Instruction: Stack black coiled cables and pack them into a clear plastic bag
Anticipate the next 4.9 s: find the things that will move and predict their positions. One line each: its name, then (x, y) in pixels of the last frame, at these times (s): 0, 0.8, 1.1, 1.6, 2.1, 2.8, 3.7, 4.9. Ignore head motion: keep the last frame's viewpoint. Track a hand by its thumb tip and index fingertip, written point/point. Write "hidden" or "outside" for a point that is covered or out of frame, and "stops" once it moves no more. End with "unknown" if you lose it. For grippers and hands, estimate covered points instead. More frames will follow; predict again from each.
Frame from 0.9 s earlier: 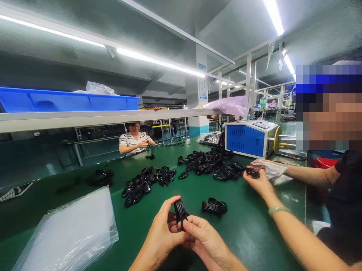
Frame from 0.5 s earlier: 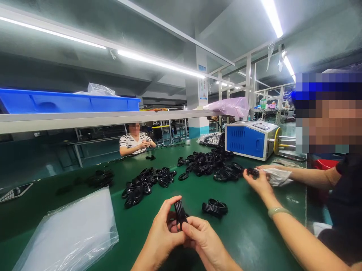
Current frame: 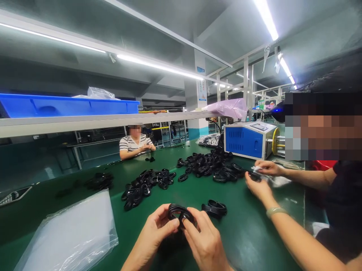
black coiled cable: (181, 215) (172, 224) (178, 217) (177, 216) (177, 216) (176, 218) (178, 219) (177, 216)
left hand: (177, 220)/(179, 210) (172, 214)/(175, 206) (175, 209)/(175, 216) (181, 214)/(177, 223) (181, 213)/(176, 224) (179, 214)/(174, 225) (179, 215)/(183, 217) (181, 216)/(177, 225)
right hand: (190, 224)/(182, 219) (177, 233)/(177, 241) (184, 223)/(182, 230) (180, 227)/(177, 234) (181, 223)/(179, 233) (181, 222)/(175, 226) (180, 225)/(179, 234) (182, 222)/(182, 232)

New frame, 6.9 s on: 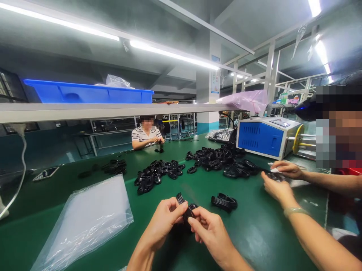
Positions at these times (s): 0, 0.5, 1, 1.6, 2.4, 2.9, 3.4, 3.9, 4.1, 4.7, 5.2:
black coiled cable: (184, 205) (186, 207) (190, 202) (190, 199) (191, 203) (190, 203) (189, 204) (188, 207) (189, 206) (188, 203) (188, 203)
left hand: (189, 202)/(187, 214) (190, 203)/(189, 218) (193, 202)/(191, 210) (196, 209)/(188, 199) (201, 220)/(191, 188) (199, 222)/(191, 189) (193, 222)/(192, 190) (194, 224)/(189, 194) (193, 223)/(191, 190) (189, 207)/(187, 207) (189, 208)/(187, 205)
right hand: (189, 217)/(189, 223) (190, 220)/(193, 227) (191, 215)/(195, 225) (195, 210)/(194, 221) (199, 206)/(190, 217) (195, 210)/(188, 223) (197, 210)/(188, 222) (195, 211)/(186, 224) (193, 214)/(186, 223) (189, 217)/(188, 228) (189, 217)/(189, 227)

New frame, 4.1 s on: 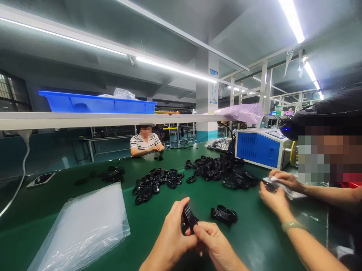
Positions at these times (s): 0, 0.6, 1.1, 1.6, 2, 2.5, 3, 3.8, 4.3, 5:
black coiled cable: (189, 218) (188, 215) (188, 215) (185, 217) (189, 218) (182, 222) (188, 216) (187, 215) (186, 214) (196, 207)
left hand: (193, 237)/(192, 201) (189, 219)/(187, 218) (189, 220)/(187, 217) (187, 220)/(187, 204) (186, 216)/(188, 205) (181, 217)/(183, 211) (185, 210)/(185, 199) (191, 215)/(187, 222) (189, 212)/(186, 221) (177, 204)/(175, 207)
right hand: (194, 226)/(186, 237) (189, 230)/(188, 242) (189, 229)/(189, 241) (189, 234)/(187, 244) (195, 229)/(190, 226) (194, 220)/(192, 225) (188, 226)/(191, 231) (190, 224)/(193, 236) (191, 221)/(193, 234) (199, 213)/(196, 222)

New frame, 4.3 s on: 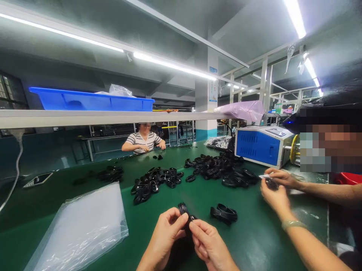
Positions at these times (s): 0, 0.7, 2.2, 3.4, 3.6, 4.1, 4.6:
black coiled cable: (186, 215) (196, 207) (196, 209) (197, 228) stops
left hand: (189, 213)/(185, 222) (176, 205)/(174, 208) (190, 246)/(181, 214) (193, 247)/(188, 218) (193, 246)/(188, 218) (194, 250)/(187, 218) (192, 248)/(186, 223)
right hand: (190, 222)/(193, 235) (198, 214)/(196, 223) (200, 213)/(195, 218) (197, 221)/(198, 233) (197, 227)/(203, 238) (193, 234)/(199, 241) (193, 236)/(197, 242)

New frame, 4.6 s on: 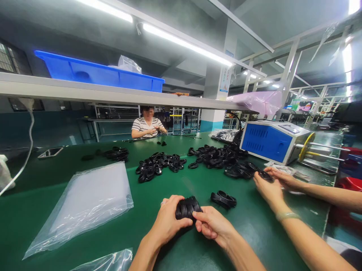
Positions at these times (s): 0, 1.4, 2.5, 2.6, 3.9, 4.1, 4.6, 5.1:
stack of black coiled cables: (187, 209) (181, 211) (186, 209) (186, 208) (186, 206) (187, 206) (184, 209) (172, 202)
left hand: (191, 223)/(187, 202) (176, 227)/(177, 201) (188, 225)/(184, 201) (189, 224)/(184, 201) (187, 211)/(178, 196) (185, 208)/(184, 202) (178, 201)/(180, 198) (162, 196)/(165, 194)
right hand: (193, 213)/(196, 218) (193, 212)/(194, 216) (196, 203)/(195, 211) (198, 203)/(194, 210) (194, 208)/(194, 201) (193, 208)/(193, 202) (195, 201)/(194, 198) (183, 187)/(184, 189)

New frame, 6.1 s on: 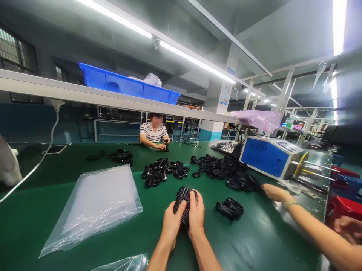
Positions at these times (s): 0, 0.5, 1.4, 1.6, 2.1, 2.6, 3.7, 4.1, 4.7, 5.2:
stack of black coiled cables: (184, 204) (184, 203) (184, 203) (184, 204) (185, 207) (183, 208) (183, 201) (185, 212) (202, 255) outside
left hand: (186, 202)/(186, 201) (185, 201)/(185, 202) (185, 201)/(185, 199) (184, 200)/(184, 199) (182, 200)/(184, 200) (182, 200)/(182, 201) (185, 200)/(180, 199) (175, 194)/(178, 195) (190, 210)/(202, 230) outside
right hand: (193, 192)/(191, 190) (192, 191)/(193, 189) (192, 190)/(195, 190) (192, 191)/(195, 189) (194, 192)/(194, 189) (194, 192)/(192, 192) (195, 191)/(189, 194) (190, 195)/(187, 198) (208, 218)/(200, 219) outside

